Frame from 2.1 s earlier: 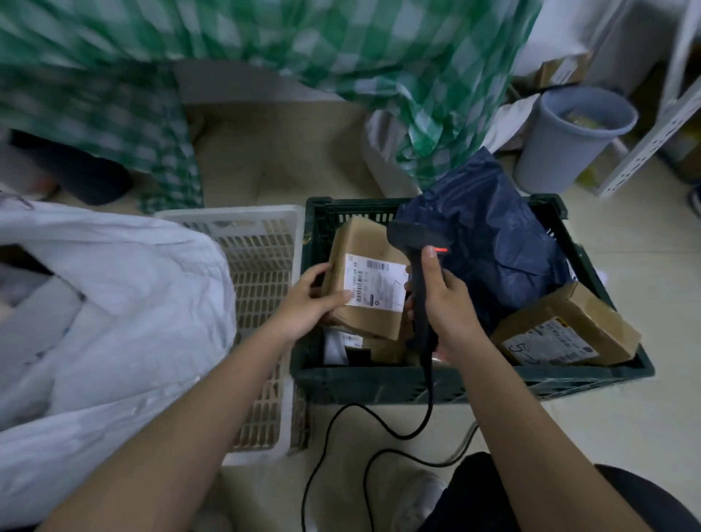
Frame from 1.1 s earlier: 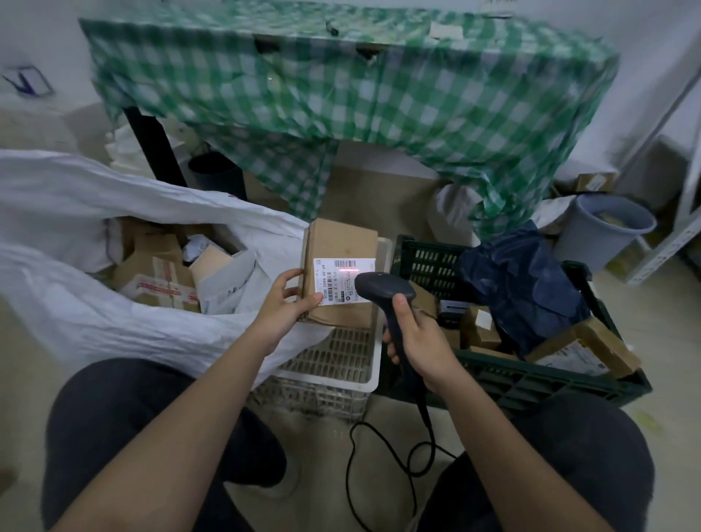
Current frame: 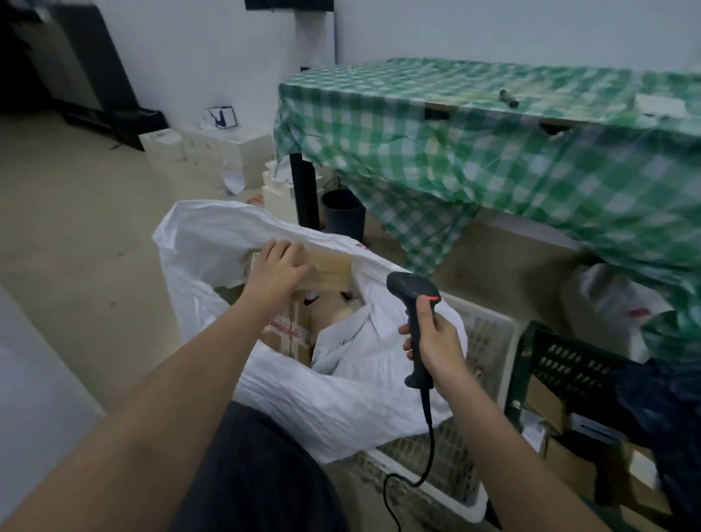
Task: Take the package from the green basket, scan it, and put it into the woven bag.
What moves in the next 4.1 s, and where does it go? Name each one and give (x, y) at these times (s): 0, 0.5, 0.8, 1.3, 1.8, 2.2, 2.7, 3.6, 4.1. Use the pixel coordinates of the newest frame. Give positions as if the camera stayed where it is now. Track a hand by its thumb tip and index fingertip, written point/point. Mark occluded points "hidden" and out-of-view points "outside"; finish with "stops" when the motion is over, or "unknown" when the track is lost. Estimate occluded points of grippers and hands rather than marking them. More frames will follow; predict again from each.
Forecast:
black barcode scanner: (416, 307) (437, 318) (582, 407) (694, 456) (662, 447) (653, 433) (659, 423) (586, 383) (628, 396)
flat brown cardboard box: (312, 271) (260, 269) stops
white plastic mailer: (539, 454) (539, 454) (539, 454) (539, 454) (506, 454) (518, 449) (545, 406) (465, 430) (492, 392)
left hand: (286, 290)/(309, 264) (356, 280)/(351, 275) (491, 336)/(483, 327) (574, 432)/(560, 412) (531, 430)/(524, 412) (542, 407)/(541, 412) (523, 358)/(524, 364) (495, 362)/(487, 365) (422, 356)/(392, 328)
right hand: (423, 295)/(405, 318) (444, 310)/(425, 335) (595, 397)/(560, 418) outside/(668, 459) (674, 441)/(645, 456) (663, 427)/(635, 436) (680, 416)/(634, 424) (532, 407)/(563, 400) (554, 404)/(588, 407)

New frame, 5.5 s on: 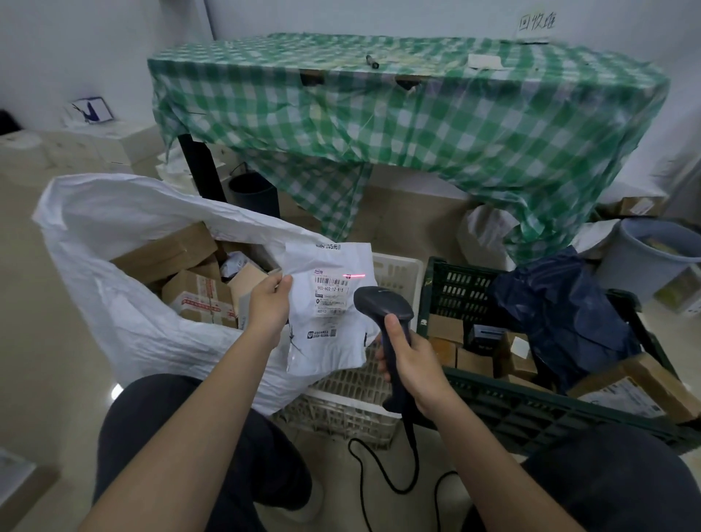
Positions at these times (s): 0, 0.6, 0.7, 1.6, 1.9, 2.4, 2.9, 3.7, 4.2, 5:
black barcode scanner: (387, 320) (375, 317) (372, 310) (369, 282) (429, 287) (554, 314) (630, 331) (667, 332) (515, 295) (419, 316)
white plastic mailer: (329, 307) (323, 302) (320, 298) (249, 282) (256, 284) stops
brown box marked 5-2: (635, 392) (635, 392) (635, 392) (635, 392) (635, 392) (635, 392) (635, 392) (583, 340) (449, 294) (371, 294)
left hand: (287, 274)/(296, 284) (278, 271)/(288, 283) (272, 266)/(283, 271) (253, 309)/(255, 282) (336, 280)/(332, 265) (487, 315)/(480, 305) (583, 355)/(577, 344) (586, 329)/(567, 305) (437, 282)/(414, 276) (352, 267)/(337, 264)
right hand: (387, 315)/(375, 345) (376, 312)/(362, 342) (374, 304)/(358, 330) (367, 273)/(358, 297) (432, 279)/(417, 305) (558, 308)/(544, 326) (627, 324)/(614, 343) (635, 336)/(642, 343) (503, 293)/(499, 300) (437, 303)/(422, 343)

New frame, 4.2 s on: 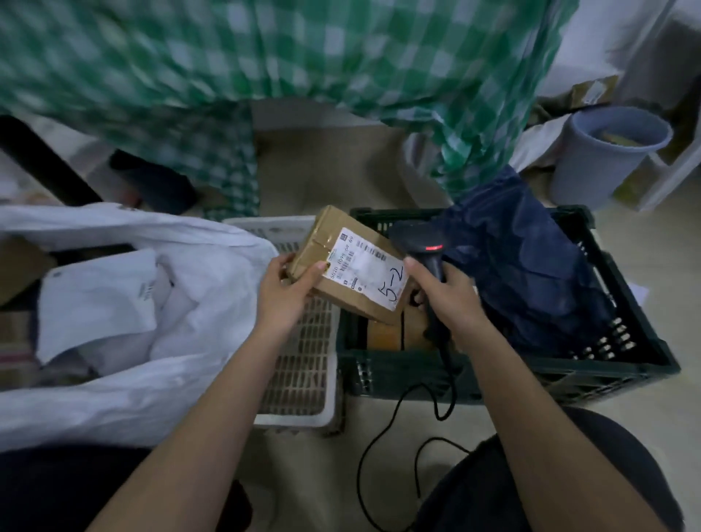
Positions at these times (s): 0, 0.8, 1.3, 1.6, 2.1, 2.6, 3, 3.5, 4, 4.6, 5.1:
black barcode scanner: (424, 255) (274, 332) (256, 337) (240, 338) (196, 279) (208, 265) (269, 273) (271, 279) (204, 233) (61, 196) (5, 105)
brown box marked 5-2: (353, 264) (255, 286) (252, 284) (246, 281) (126, 250) (34, 293) (63, 285) (68, 289) (67, 294) (67, 279) (67, 279)
large white woven bag: (126, 318) (126, 318) (126, 318) (126, 318) (126, 318) (126, 318) (81, 328) (62, 329) (41, 326) outside outside
left hand: (324, 259)/(299, 253) (191, 269)/(184, 264) (180, 265)/(173, 257) (170, 265)/(163, 255) outside (14, 333)/(28, 290) (96, 311)/(61, 309) (106, 319)/(63, 301) (89, 326)/(67, 321) outside outside
right hand: (407, 256)/(408, 264) (290, 311)/(289, 365) (266, 331)/(281, 370) (257, 327)/(273, 380) (204, 252)/(203, 293) (191, 303)/(210, 295) (247, 302)/(272, 292) (250, 310)/(268, 298) (174, 272)/(196, 257) (59, 257)/(71, 221) (4, 182)/(5, 142)

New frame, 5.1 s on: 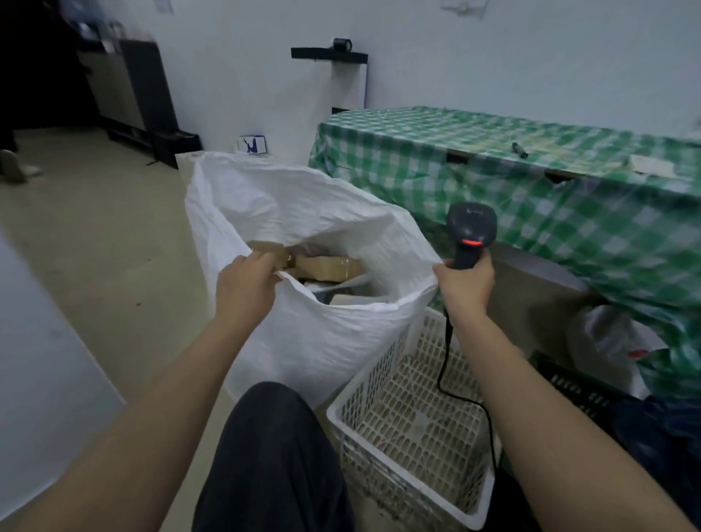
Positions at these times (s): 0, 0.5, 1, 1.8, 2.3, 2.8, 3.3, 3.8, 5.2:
black barcode scanner: (470, 238) (504, 280) (629, 387) outside outside outside outside (612, 494) (617, 490)
small box with red tape: outside outside outside outside outside outside (633, 473) (535, 458) (551, 438)
large white woven bag: (307, 280) (305, 293) (316, 308) stops
left hand: (267, 272)/(265, 271) (303, 314)/(317, 307) (500, 361)/(509, 348) (642, 502)/(628, 476) outside/(635, 516) outside (609, 488)/(622, 440) (501, 487)/(524, 462) (538, 407)/(515, 393)
right hand: (437, 265)/(454, 250) (468, 306)/(485, 299) (585, 404)/(605, 395) outside outside outside (682, 469)/(699, 472) (573, 475)/(591, 490) (595, 498)/(598, 510)

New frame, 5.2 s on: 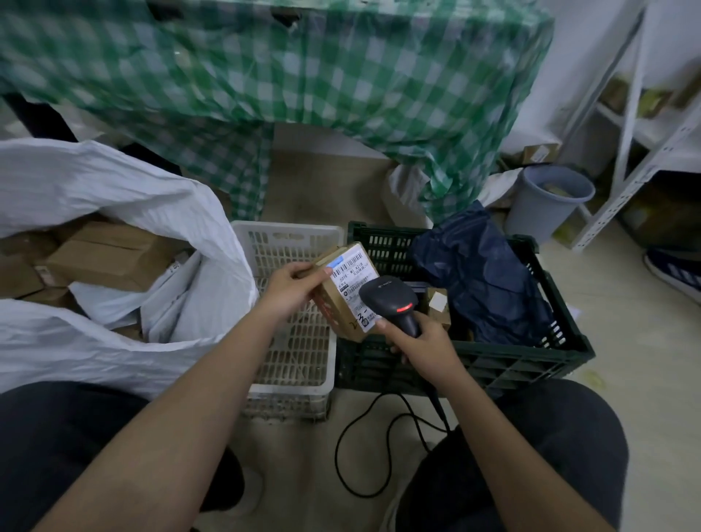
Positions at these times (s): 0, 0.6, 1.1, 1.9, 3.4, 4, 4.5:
black barcode scanner: (392, 306) (385, 305) (421, 266) (270, 199) (490, 282) (476, 261) (424, 278)
small box with red tape: (347, 291) (347, 287) (357, 255) (46, 284) stops
printed brown box with white sticker: (437, 306) (437, 306) (437, 306) (437, 306) (440, 305) (422, 287) (376, 279)
left hand: (330, 270)/(317, 266) (324, 263)/(316, 260) (322, 232)/(314, 226) (66, 226)/(26, 196) (459, 312)/(421, 293) (413, 290)/(405, 281) (360, 288)/(354, 276)
right hand: (378, 321)/(386, 328) (381, 323)/(384, 332) (407, 284)/(408, 282) (254, 210)/(258, 224) (480, 275)/(478, 300) (466, 257)/(462, 279) (420, 284)/(417, 302)

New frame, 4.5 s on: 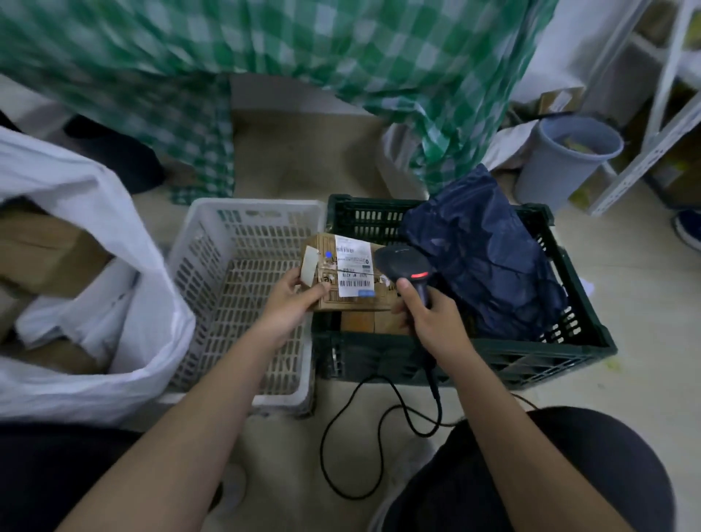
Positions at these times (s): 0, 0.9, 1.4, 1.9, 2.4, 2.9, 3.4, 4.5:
black barcode scanner: (406, 272) (367, 344) (379, 250) (128, 149) (98, 103) (68, 91) (307, 220) (429, 255)
printed brown box with white sticker: (348, 273) (316, 289) (280, 224) outside outside outside outside hidden
large white woven bag: (79, 285) (79, 285) (79, 285) (79, 285) outside outside outside outside
left hand: (330, 285)/(324, 269) (289, 304)/(285, 283) (264, 245)/(240, 199) outside outside outside (150, 215)/(175, 201) (378, 309)/(352, 280)
right hand: (401, 280)/(399, 302) (365, 344)/(359, 378) (367, 256)/(355, 273) (81, 172)/(135, 189) (82, 156)/(105, 139) (48, 142)/(73, 124) (278, 245)/(299, 246) (417, 265)/(420, 268)

